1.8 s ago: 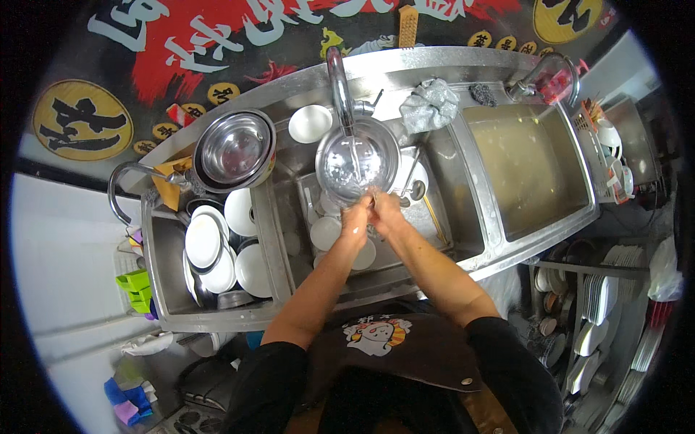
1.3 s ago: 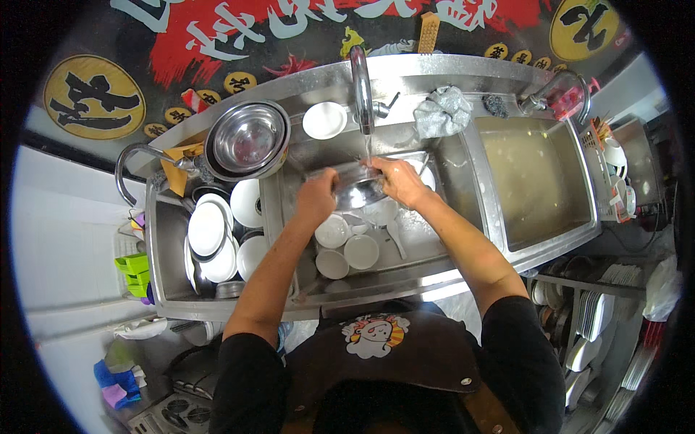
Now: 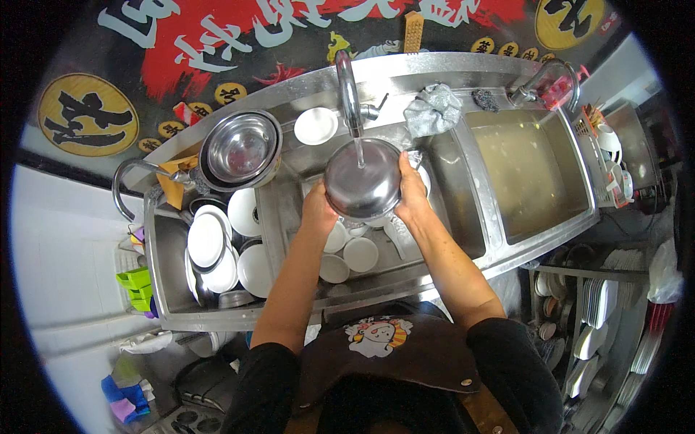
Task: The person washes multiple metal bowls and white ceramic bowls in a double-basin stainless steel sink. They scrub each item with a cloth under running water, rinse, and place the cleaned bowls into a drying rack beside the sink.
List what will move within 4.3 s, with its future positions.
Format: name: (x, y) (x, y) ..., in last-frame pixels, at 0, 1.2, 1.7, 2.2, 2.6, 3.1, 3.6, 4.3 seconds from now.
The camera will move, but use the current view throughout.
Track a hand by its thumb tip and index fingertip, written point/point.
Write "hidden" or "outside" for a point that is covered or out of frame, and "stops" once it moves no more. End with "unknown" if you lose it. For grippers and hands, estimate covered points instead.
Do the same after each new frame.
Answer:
stainless steel bowl: (363, 179) (386, 170) (385, 209) (380, 178) (386, 164) (367, 176) (378, 210) (264, 126)
left hand: (320, 174)/(335, 170) (389, 189)/(367, 163) (406, 181)/(398, 161) (370, 204)/(356, 180) (379, 189)/(382, 195) (337, 188)/(326, 181) (359, 191)/(360, 187) (240, 164)/(224, 158)
right hand: (405, 154)/(385, 160) (422, 152)/(401, 152) (413, 164)/(388, 177) (420, 150)/(405, 160) (403, 155)/(376, 166) (396, 189)/(392, 166) (405, 208)/(401, 191) (354, 210)/(356, 209)

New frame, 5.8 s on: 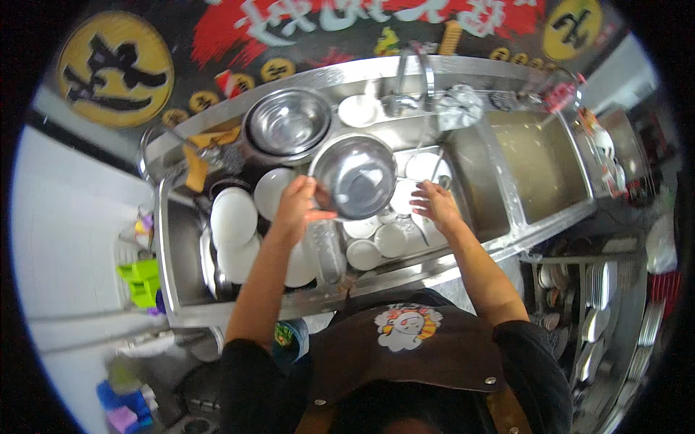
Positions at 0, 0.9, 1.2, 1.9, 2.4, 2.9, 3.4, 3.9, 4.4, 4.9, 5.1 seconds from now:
stainless steel bowl: (354, 177) (406, 163) (396, 148) (406, 169) (415, 153) (416, 156) (410, 166) (400, 161) (395, 149) (404, 168) (392, 162)
left hand: (314, 178)/(322, 187) (402, 167)/(401, 165) (363, 147)/(379, 153) (399, 141)/(401, 137) (386, 145)/(391, 142) (399, 142)/(389, 124) (381, 152)/(396, 160) (401, 178)/(403, 161) (411, 182)/(412, 174) (375, 171)/(368, 157) (393, 183)/(396, 182)
right hand: (427, 181)/(417, 187) (414, 128)/(406, 136) (434, 151)/(408, 151) (416, 143)/(406, 162) (451, 140)/(426, 148) (447, 131)/(417, 153) (438, 149)/(426, 156) (410, 160)/(414, 143) (419, 147)/(391, 153) (426, 182)/(421, 171) (428, 176)/(432, 153)

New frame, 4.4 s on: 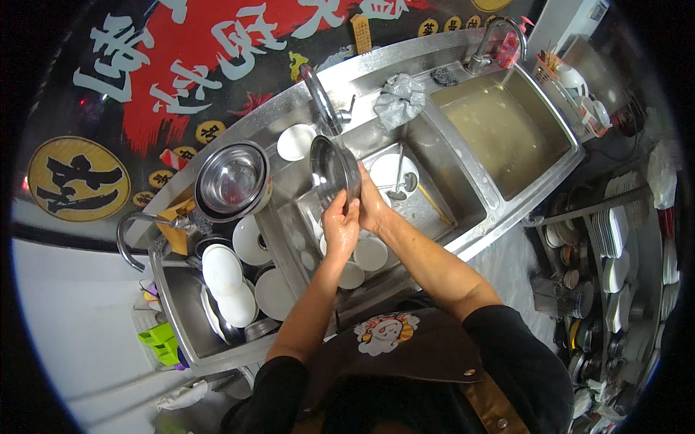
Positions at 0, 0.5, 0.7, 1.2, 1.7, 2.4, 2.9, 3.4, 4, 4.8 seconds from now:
stainless steel bowl: (335, 174) (355, 186) (341, 183) (365, 217) (355, 168) (354, 174) (346, 171) (357, 196) (326, 187) (332, 192)
left hand: (357, 202)/(358, 193) (325, 198)/(316, 186) (351, 202)/(356, 199) (366, 187)/(361, 181) (360, 201)/(356, 189) (350, 203)/(329, 172) (343, 205)/(319, 178) (339, 207)/(338, 186) (305, 187)/(318, 185) (316, 198)/(326, 194)
right hand: (360, 162)/(335, 177) (378, 194)/(373, 183) (376, 190)/(375, 165) (381, 206)/(379, 193) (377, 181)/(380, 182) (367, 185)/(374, 194) (347, 194)/(348, 209) (344, 204)/(337, 186) (357, 214)/(352, 209) (368, 217)/(367, 208)

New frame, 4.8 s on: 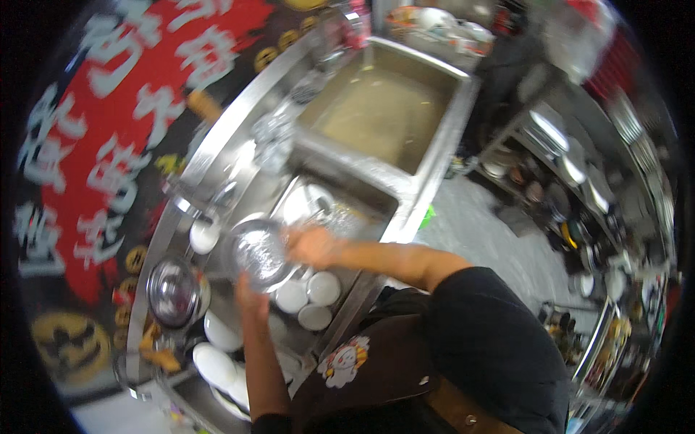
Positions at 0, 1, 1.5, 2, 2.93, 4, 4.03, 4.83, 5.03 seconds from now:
stainless steel bowl: (258, 254) (283, 226) (193, 262) (172, 286) stops
stainless steel bowl: hidden (192, 344) (192, 344) (192, 344) (197, 350) (274, 245) (276, 243) (262, 223) (251, 231)
left hand: (244, 270)/(252, 260) (294, 261)/(289, 248) (195, 300)/(184, 301) (220, 368)/(221, 367) (203, 341)/(199, 339) (270, 271)/(263, 260) (275, 268)/(270, 258) (274, 248)/(278, 248) (267, 257)/(261, 251)
right hand: (295, 263)/(292, 255) (300, 237)/(299, 233) (292, 256)/(293, 256) (313, 263)/(316, 261) (324, 277)/(331, 277) (292, 239)/(292, 225) (295, 237)/(291, 219) (290, 218)/(288, 202) (272, 248)/(282, 248)

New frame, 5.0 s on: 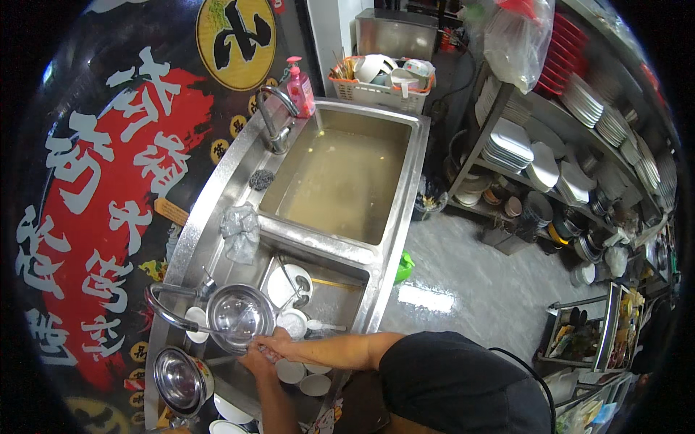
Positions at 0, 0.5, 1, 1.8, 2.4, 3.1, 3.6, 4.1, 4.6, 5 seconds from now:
stainless steel bowl: (239, 318) (253, 328) (232, 320) (256, 330) (251, 331) (246, 324) (279, 343) (255, 312) (254, 320) (264, 333)
left hand: (258, 339)/(252, 334) (256, 350)/(233, 337) (249, 348)/(224, 338) (246, 345)/(250, 338) (230, 349)/(244, 339) (271, 331)/(275, 329) (266, 318)/(257, 317) (272, 334)/(268, 329) (267, 349)/(237, 339) (265, 342)/(254, 332)
right hand: (260, 331)/(270, 328) (261, 321)/(271, 312) (252, 332)/(263, 330) (258, 340)/(251, 325) (248, 361)/(245, 359) (271, 312)/(255, 294) (284, 321)/(270, 313) (283, 315)/(287, 307) (263, 323)/(273, 321) (256, 347)/(239, 333)

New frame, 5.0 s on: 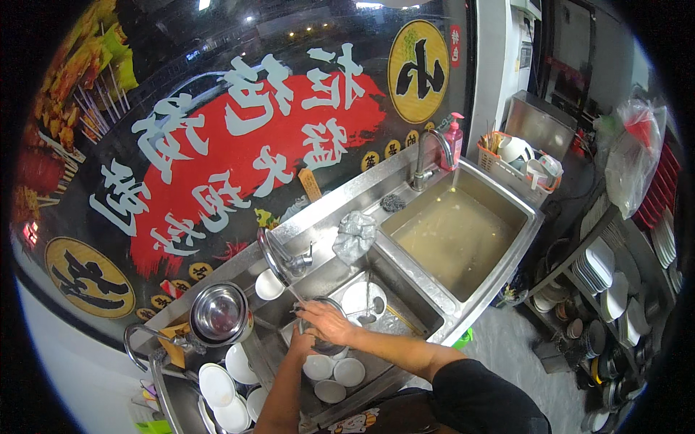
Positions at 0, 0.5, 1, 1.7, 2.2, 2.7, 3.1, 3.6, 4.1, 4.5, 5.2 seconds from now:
stainless steel bowl: (324, 327) (312, 322) (313, 324) (317, 320) (323, 301) (305, 321) (310, 314) (315, 308) (315, 321) (333, 345) (288, 323)
left hand: (317, 334)/(311, 322) (291, 326)/(306, 324) (294, 323)/(301, 320) (301, 312)/(299, 307) (293, 300)/(313, 300) (295, 323)/(301, 323) (308, 318)/(312, 329) (331, 338)/(326, 328) (326, 331)/(327, 328) (325, 326)/(325, 324) (259, 339)/(249, 334)
right hand: (310, 333)/(303, 314) (323, 351)/(319, 343) (337, 342)/(330, 331) (325, 330)/(327, 332) (337, 307)/(330, 311) (318, 315)/(316, 305) (315, 288)/(302, 298) (330, 312)/(326, 321) (346, 320)/(340, 304) (352, 329)/(346, 324) (328, 340)/(328, 342)

